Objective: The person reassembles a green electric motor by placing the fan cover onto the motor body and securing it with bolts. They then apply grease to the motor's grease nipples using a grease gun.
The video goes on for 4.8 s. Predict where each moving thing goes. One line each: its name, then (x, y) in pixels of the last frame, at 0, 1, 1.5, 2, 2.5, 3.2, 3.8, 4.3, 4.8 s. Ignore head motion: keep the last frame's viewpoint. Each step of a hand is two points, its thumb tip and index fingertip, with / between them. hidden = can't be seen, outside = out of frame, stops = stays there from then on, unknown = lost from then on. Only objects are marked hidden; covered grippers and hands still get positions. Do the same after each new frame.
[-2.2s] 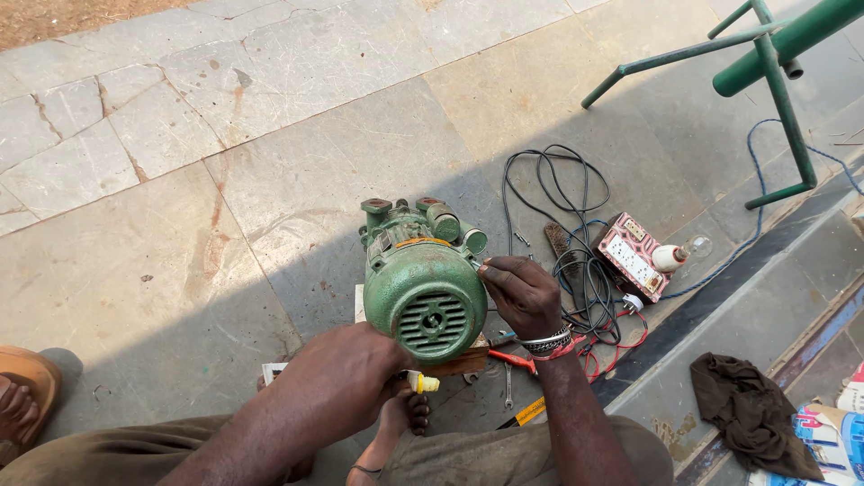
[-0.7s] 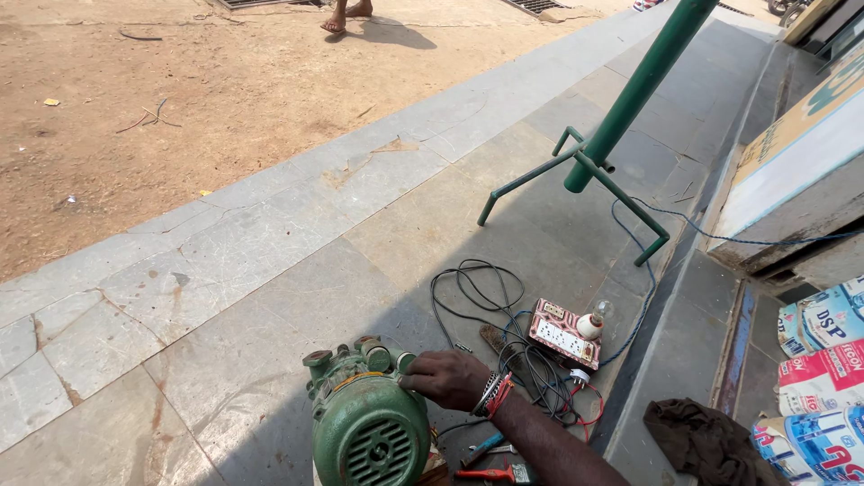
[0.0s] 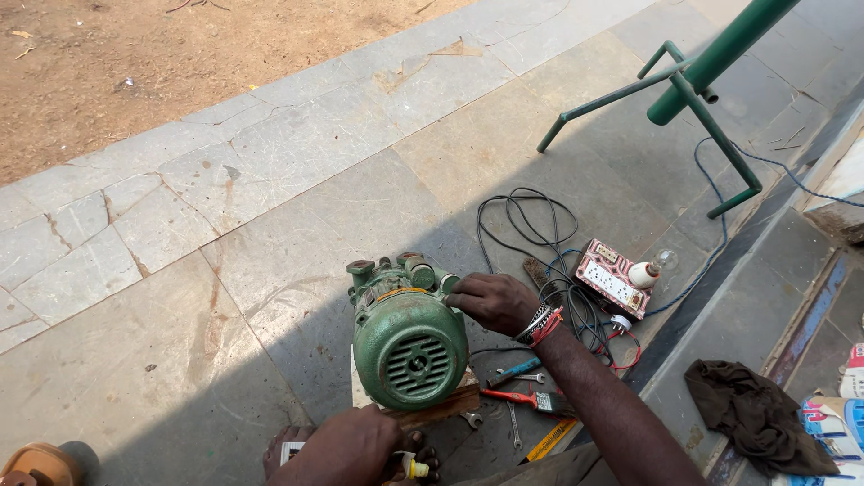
left hand: (389, 459)/(381, 447) (390, 467)/(389, 449) (391, 465)/(390, 460) (398, 475)/(390, 463) (398, 476)/(394, 464) (410, 405)/(398, 409) (410, 410)/(402, 416) (391, 469)/(384, 448) (316, 451)/(309, 425)
right hand: (460, 304)/(447, 297) (457, 309)/(444, 298) (460, 304)/(445, 297) (463, 303)/(447, 294) (460, 303)/(449, 296) (458, 299)/(447, 290) (461, 294)/(449, 290) (457, 300)/(450, 292) (525, 298)/(526, 290)

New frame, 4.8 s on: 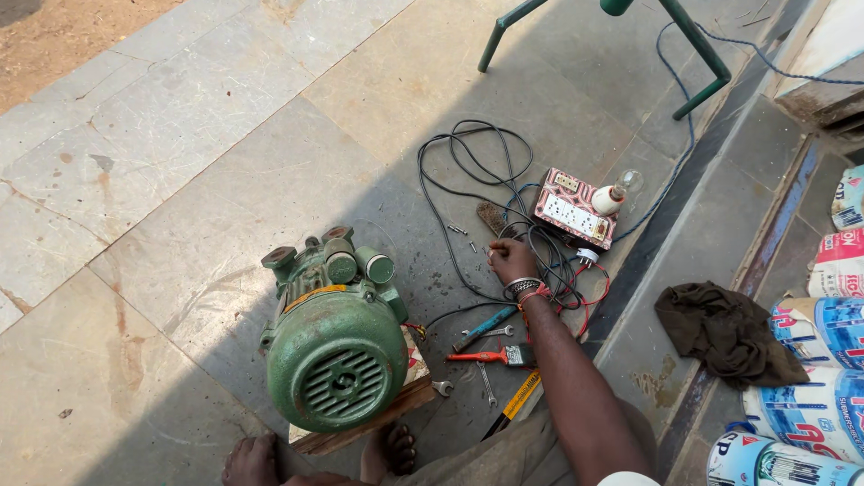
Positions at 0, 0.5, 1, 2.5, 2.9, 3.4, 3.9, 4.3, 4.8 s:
small steel bolt: (473, 247) hidden hidden (409, 438) (404, 444) (402, 451) (402, 429) (397, 443) (394, 444)
right hand: (487, 244)/(487, 234) (475, 260)/(476, 252) (435, 243)/(434, 229) (426, 429)/(421, 415) (418, 445)/(422, 432) (412, 453)/(415, 445) (413, 428)/(414, 412) (412, 444)/(410, 432) (414, 441)/(413, 426)

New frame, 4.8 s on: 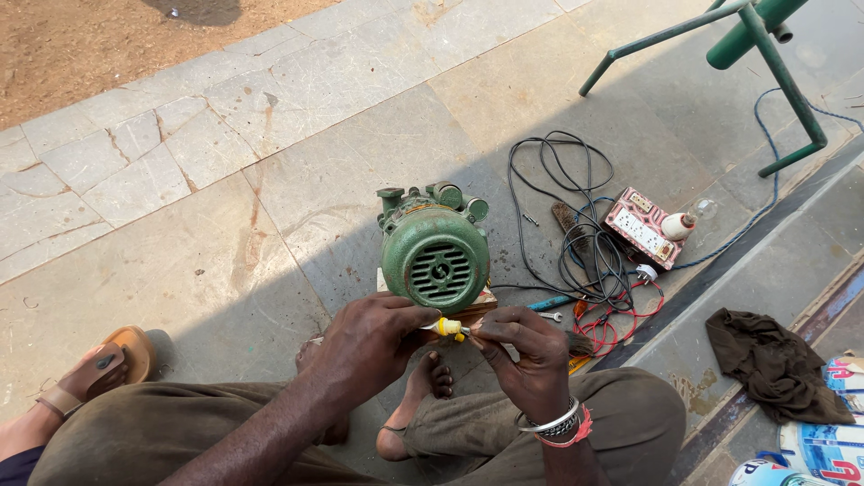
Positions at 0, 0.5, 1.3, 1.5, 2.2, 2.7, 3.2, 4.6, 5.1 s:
yellow and white grease pouch: (433, 325) (350, 222) (348, 226) (351, 227) (348, 233) (353, 234) (351, 236) (359, 237) (431, 321)
left hand: (433, 340)/(436, 316) (360, 236)/(352, 212) (343, 246)/(343, 219) (344, 250)/(344, 224) (348, 251)/(344, 224) (353, 251)/(351, 226) (350, 255)/(351, 228) (366, 249)/(360, 235) (430, 274)/(427, 254)
right hand: (477, 341)/(479, 328) (439, 245)/(438, 232) (412, 244)/(442, 225) (409, 245)/(438, 225) (422, 245)/(431, 222) (409, 244)/(428, 222) (406, 243)/(423, 223) (405, 241)/(423, 225) (455, 326)/(455, 286)

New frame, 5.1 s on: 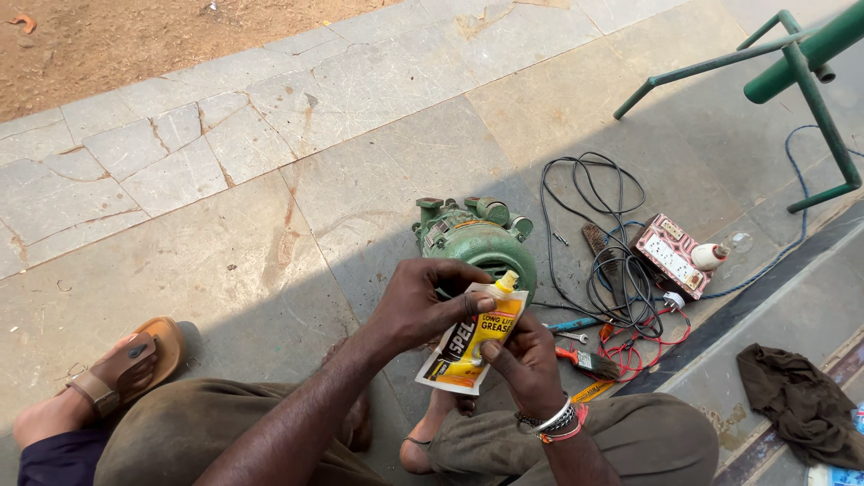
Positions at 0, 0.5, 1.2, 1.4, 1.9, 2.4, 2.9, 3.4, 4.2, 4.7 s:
yellow and white grease pouch: (473, 337) (517, 350) stops
left hand: (479, 291)/(474, 271) (424, 245)/(431, 232) (430, 245)/(438, 240) (430, 241)/(440, 241) (428, 241)/(437, 240) (430, 239)/(439, 240) (428, 241)/(437, 238) stops
right hand: (495, 344)/(493, 303) (538, 350)/(527, 312) stops

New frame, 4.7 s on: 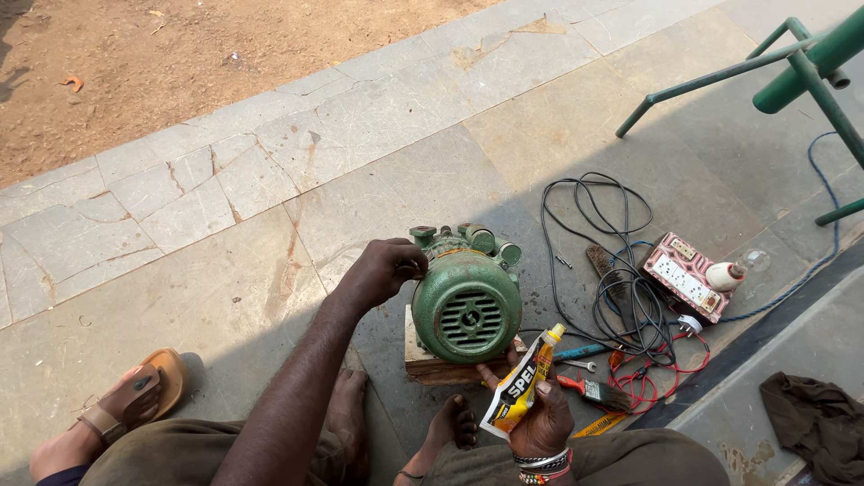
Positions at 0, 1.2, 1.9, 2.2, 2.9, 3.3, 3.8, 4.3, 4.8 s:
yellow and white grease pouch: (521, 383) (509, 387) (496, 385) (484, 386) stops
left hand: (418, 271)/(425, 268) (412, 273)/(417, 271) (450, 264)/(460, 254) (478, 257)/(486, 268) (480, 267)/(482, 277) stops
right hand: (541, 384)/(533, 339) (533, 389)/(522, 344) (518, 388)/(509, 342) (509, 384)/(496, 344) (512, 391)/(494, 349) (509, 391)/(492, 348) stops

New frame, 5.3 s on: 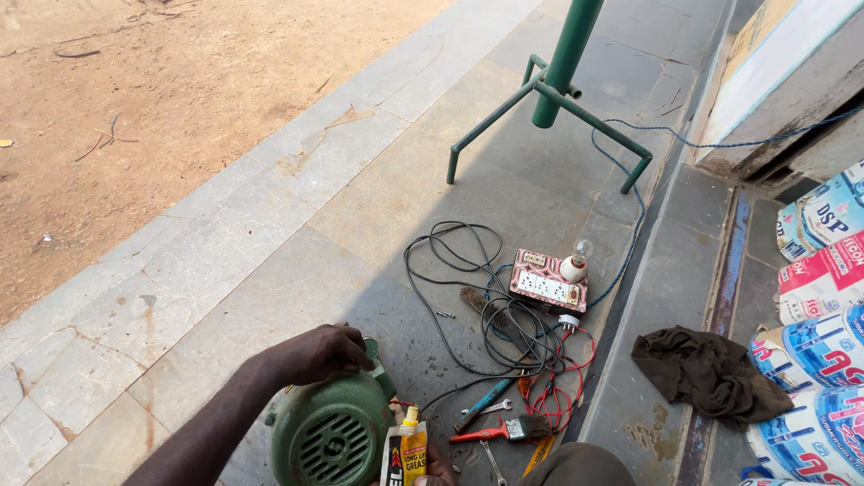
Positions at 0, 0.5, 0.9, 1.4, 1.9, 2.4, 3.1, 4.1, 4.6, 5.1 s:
yellow and white grease pouch: (405, 455) (411, 477) (416, 482) (416, 482) (415, 481) (421, 469) (421, 467) (417, 472) (415, 469) outside
left hand: (356, 368)/(367, 370) (362, 366)/(366, 365) (368, 365)/(373, 366) (371, 361)/(379, 361) (368, 358)/(375, 365) (372, 352)/(378, 357) (367, 349)/(377, 357) (368, 352)/(370, 362) (362, 356)/(365, 362) outside/(361, 422)
right hand: (415, 469)/(390, 413) (429, 468)/(409, 422) (439, 470)/(415, 427) (437, 470)/(416, 424) (436, 466)/(416, 419) (442, 462)/(422, 414) (442, 459)/(422, 412) (440, 463)/(417, 414) (435, 463)/(413, 415) outside/(409, 442)

